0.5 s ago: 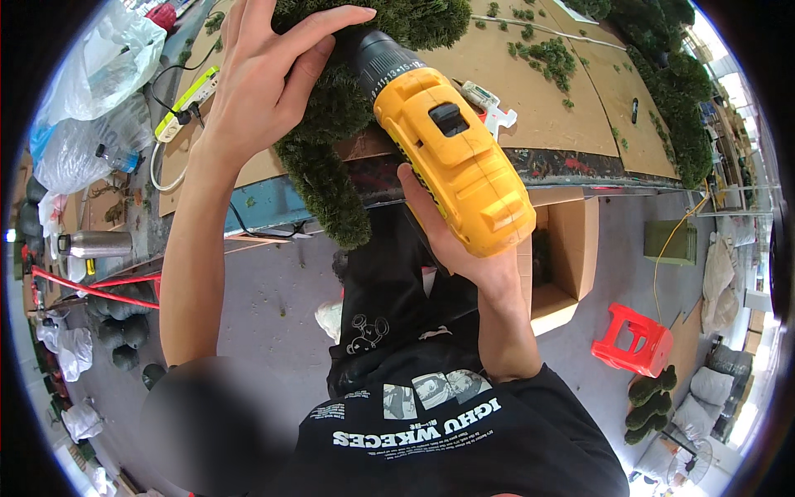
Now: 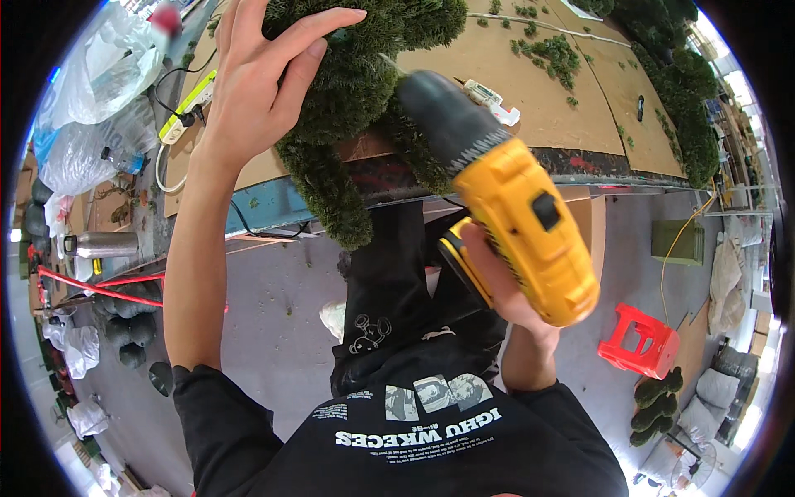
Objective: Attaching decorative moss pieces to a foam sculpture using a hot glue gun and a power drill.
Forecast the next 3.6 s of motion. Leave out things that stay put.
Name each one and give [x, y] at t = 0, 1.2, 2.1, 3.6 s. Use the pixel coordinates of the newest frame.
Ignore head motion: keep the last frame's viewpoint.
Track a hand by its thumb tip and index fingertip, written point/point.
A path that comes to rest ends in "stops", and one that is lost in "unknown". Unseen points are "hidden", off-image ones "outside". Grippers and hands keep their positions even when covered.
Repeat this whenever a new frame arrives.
yellow cordless power drill: [509, 205] [607, 121] [626, 144] [626, 144]
left hand: [310, 35]/[339, 15] [317, 39]/[354, 18] [309, 42]/[349, 16] [358, 275]/[353, 264]
right hand: [473, 238]/[464, 220] [580, 135]/[598, 127] [345, 39]/[383, 36] [462, 238]/[456, 238]

